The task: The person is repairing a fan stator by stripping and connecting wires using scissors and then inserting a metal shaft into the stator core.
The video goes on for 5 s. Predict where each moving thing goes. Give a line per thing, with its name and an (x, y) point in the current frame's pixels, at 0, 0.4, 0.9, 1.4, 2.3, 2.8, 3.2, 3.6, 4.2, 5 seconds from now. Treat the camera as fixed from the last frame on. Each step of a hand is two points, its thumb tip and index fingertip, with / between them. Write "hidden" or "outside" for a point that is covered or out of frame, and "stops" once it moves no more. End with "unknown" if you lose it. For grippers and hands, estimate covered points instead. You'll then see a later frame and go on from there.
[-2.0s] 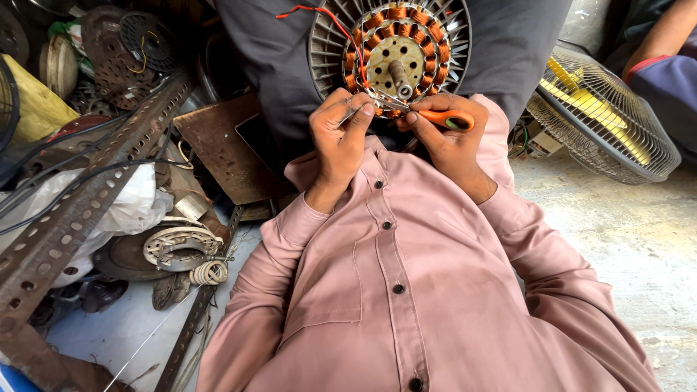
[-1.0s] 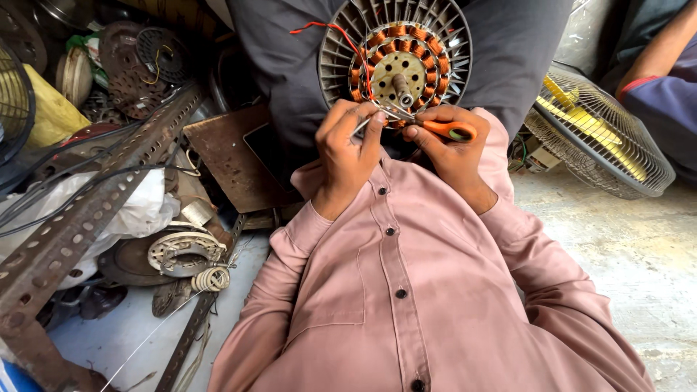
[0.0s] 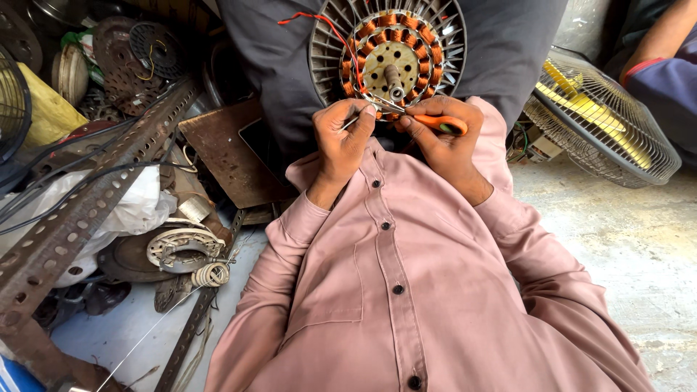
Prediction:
orange-handled scissors: (418, 115) (483, 116) (455, 86) (451, 82) (414, 148) (409, 146) (402, 141) (402, 139) (459, 58) (453, 45)
piece of white string: (366, 107) (354, 124) (370, 108) (370, 109) (368, 107) (366, 108) (365, 107) (365, 111) (336, 129) (336, 129)
left hand: (371, 107)/(373, 112) (357, 131)/(347, 118) (374, 113)/(368, 111) (366, 112)/(368, 113) (365, 111)/(363, 105) (361, 110)/(360, 106) (361, 111)/(361, 104) (363, 112)/(363, 103) (154, 111)/(77, 80) (410, 112)/(403, 86)
right hand: (405, 118)/(409, 111) (476, 110)/(486, 99) (458, 109)/(446, 71) (441, 109)/(457, 74) (419, 173)/(413, 167) (415, 169)/(406, 162) (410, 166)/(402, 159) (409, 159)/(398, 156) (452, 88)/(463, 66) (453, 85)/(457, 78)

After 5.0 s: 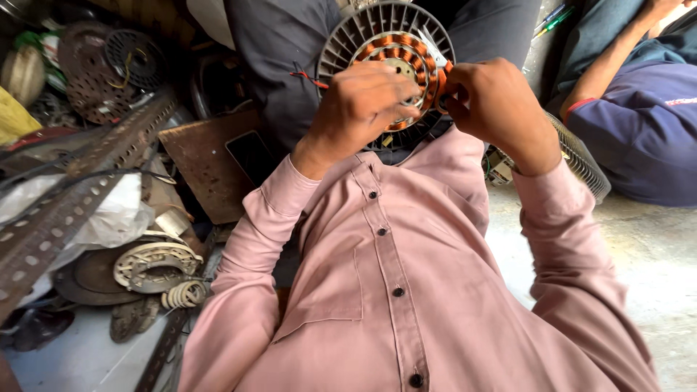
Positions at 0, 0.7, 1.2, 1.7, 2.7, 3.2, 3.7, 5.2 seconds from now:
fan stator with copper coils and red leads: (396, 81) (388, 81) (386, 85) (394, 80) (382, 78) (380, 79) (386, 81) (386, 84)
orange-handled scissors: (442, 68) (439, 70) (439, 70) (439, 70) (439, 70) (434, 66) (437, 104) (463, 66)
left hand: (421, 116)/(416, 92) (374, 104)/(366, 105) (375, 62)/(359, 53) (372, 69)/(349, 56) (349, 53)/(332, 27) (358, 46)/(368, 38) (401, 73)/(404, 69) (401, 71)/(406, 75)
right hand: (447, 99)/(451, 93) (403, 119)/(396, 108) (395, 127)/(387, 120) (373, 141)/(374, 110) (365, 148)/(362, 117) (429, 100)/(441, 51) (441, 134)/(440, 100) (480, 76)/(457, 90)

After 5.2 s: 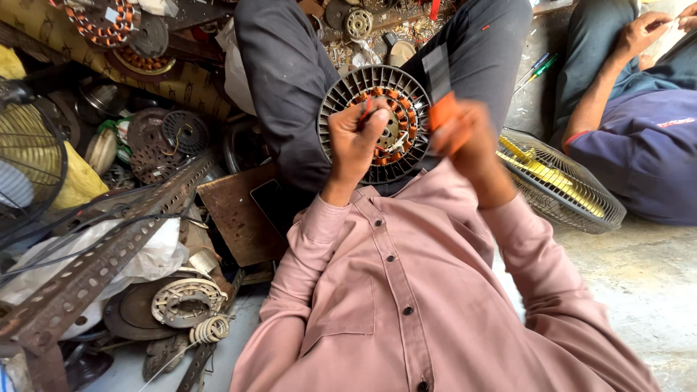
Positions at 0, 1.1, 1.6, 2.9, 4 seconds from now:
orange-handled scissors: (443, 103) (415, 142) (412, 144) (422, 136) (420, 140)
left hand: (385, 112)/(391, 115) (390, 115)/(394, 105) (388, 114)/(395, 109) (396, 118)/(397, 110) (398, 121)/(401, 117)
right hand: (452, 109)/(437, 123) (422, 164)/(415, 146) (414, 165)/(419, 153) (426, 167)/(433, 144) (428, 164)/(434, 154)

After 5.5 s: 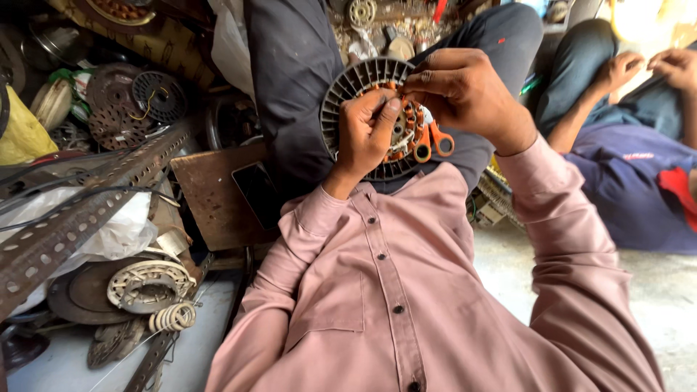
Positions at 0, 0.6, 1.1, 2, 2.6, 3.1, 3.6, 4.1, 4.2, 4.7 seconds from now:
fan stator with copper coils and red leads: (387, 122) (385, 121) (388, 122) (390, 132) (389, 125) (385, 126) (378, 128) stops
left hand: (397, 99)/(400, 107) (383, 105)/(388, 110) (386, 111)/(390, 113) (377, 112)/(384, 110) (380, 104)/(387, 101) (381, 102)/(389, 100) (392, 109)/(394, 109) (391, 108)/(394, 111) (391, 109)/(394, 113) (396, 111)/(396, 104)
right hand: (412, 98)/(408, 87) (456, 61)/(450, 34) (397, 117)/(399, 96) (398, 108)/(402, 103) (466, 75)/(466, 50) (402, 111)/(403, 100) (395, 118)/(387, 109) (418, 112)/(417, 102) (414, 113)/(412, 107) (405, 115)/(398, 106)

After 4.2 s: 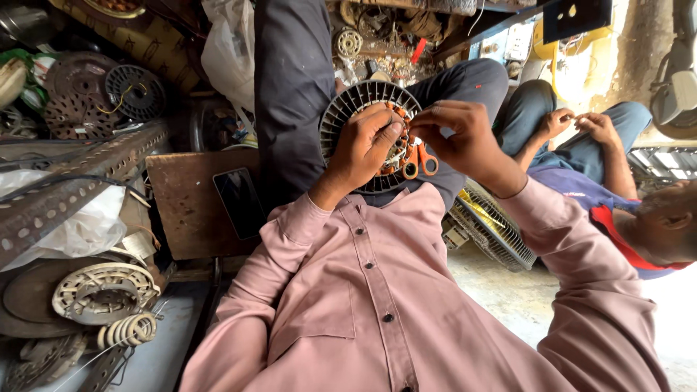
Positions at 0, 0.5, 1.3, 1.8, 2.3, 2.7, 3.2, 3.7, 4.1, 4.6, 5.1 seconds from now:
fan stator with copper coils and red leads: (380, 138) (378, 138) (380, 138) (380, 137) (387, 137) (400, 145) (393, 136) (390, 139) (387, 137) (384, 126) (380, 118)
left hand: (399, 123)/(399, 127) (402, 125)/(401, 120) (405, 128)/(402, 128) (407, 131)/(402, 131) (410, 135)/(404, 134) (406, 127)/(404, 119) (386, 143)/(394, 119) (392, 156)/(383, 141) (387, 144)/(377, 136) (379, 138)/(372, 134) (379, 137)/(372, 133)
right hand: (416, 129)/(415, 124) (409, 130)/(406, 120) (418, 127)/(418, 111) (418, 131)/(413, 135) (415, 133)/(413, 142) (421, 132)/(426, 132) (417, 177)/(424, 174) (386, 172)/(396, 167) (399, 128)/(402, 125) (392, 122)/(400, 108) (401, 110)/(398, 100)

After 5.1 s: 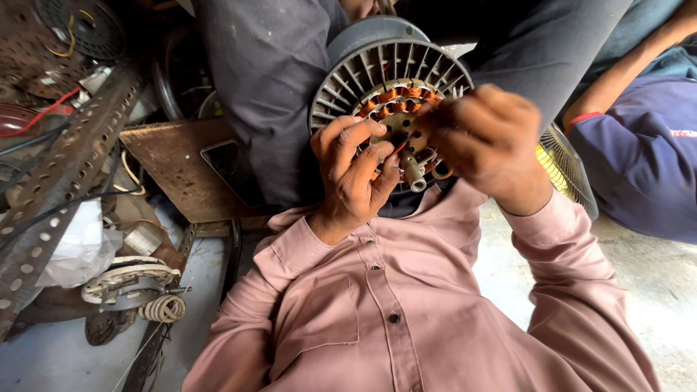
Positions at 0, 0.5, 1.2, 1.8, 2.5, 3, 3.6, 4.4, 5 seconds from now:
fan stator with copper coils and red leads: (401, 131) (399, 122) (399, 125) (397, 120) (421, 144) (445, 177) (445, 165) (448, 162) (450, 156)
left hand: (397, 158)/(389, 147) (397, 156)/(389, 147) (398, 155)/(393, 150) (388, 137)/(383, 128) (397, 151)/(399, 125) (448, 190)/(455, 172) (429, 187)/(426, 189) (442, 178)/(443, 175) (445, 185)/(438, 174)
right hand: (435, 122)/(432, 113) (406, 145)/(398, 122) (400, 143)/(413, 128) (408, 136)/(409, 116) (469, 154)/(467, 130) (532, 196)/(542, 193) (501, 196)/(509, 193) (477, 200)/(484, 192) (495, 189)/(500, 190)

